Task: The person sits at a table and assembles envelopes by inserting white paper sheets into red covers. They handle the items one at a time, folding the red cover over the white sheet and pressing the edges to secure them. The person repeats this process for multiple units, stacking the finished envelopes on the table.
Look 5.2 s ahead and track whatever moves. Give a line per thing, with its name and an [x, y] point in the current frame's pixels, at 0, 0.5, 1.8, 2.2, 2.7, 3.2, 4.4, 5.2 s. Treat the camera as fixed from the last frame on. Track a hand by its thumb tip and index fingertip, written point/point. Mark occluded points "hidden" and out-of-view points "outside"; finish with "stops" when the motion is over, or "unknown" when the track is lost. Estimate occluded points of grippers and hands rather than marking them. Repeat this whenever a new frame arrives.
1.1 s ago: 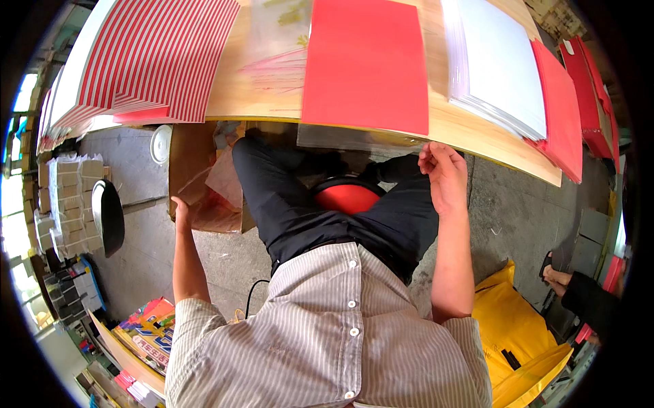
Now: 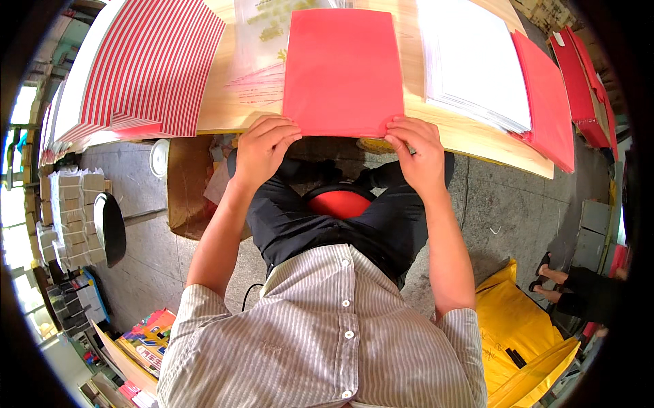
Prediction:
red paper pack in clear sleeve: [342, 71] [344, 70] [347, 82] [346, 81] [346, 75] [343, 67] [347, 72] [507, 81]
left hand: [295, 136]/[294, 130] [301, 131]/[299, 127] [296, 124]/[294, 120] [297, 123]/[293, 121] [293, 121]/[279, 117] [337, 156]/[337, 122] [309, 155]/[304, 137] [392, 142]/[395, 88]
right hand: [391, 137]/[392, 132] [398, 129]/[399, 126] [406, 118]/[411, 119] [407, 116]/[412, 118] [408, 114]/[416, 113] [375, 138]/[375, 117] [362, 119]/[361, 107] [534, 154]/[537, 138]

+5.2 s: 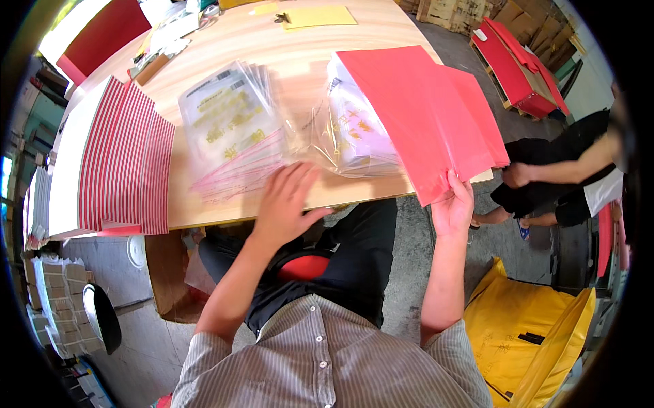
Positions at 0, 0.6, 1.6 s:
red paper pack in clear sleeve: [416, 117] [444, 149] [463, 112]
clear printed plastic bag: [345, 129] [356, 132] [219, 123]
left hand: [325, 209]/[314, 166] [324, 146]/[324, 143] [182, 144]/[179, 131]
right hand: [453, 172]/[453, 156] [485, 195]/[482, 180] [490, 151]/[480, 164]

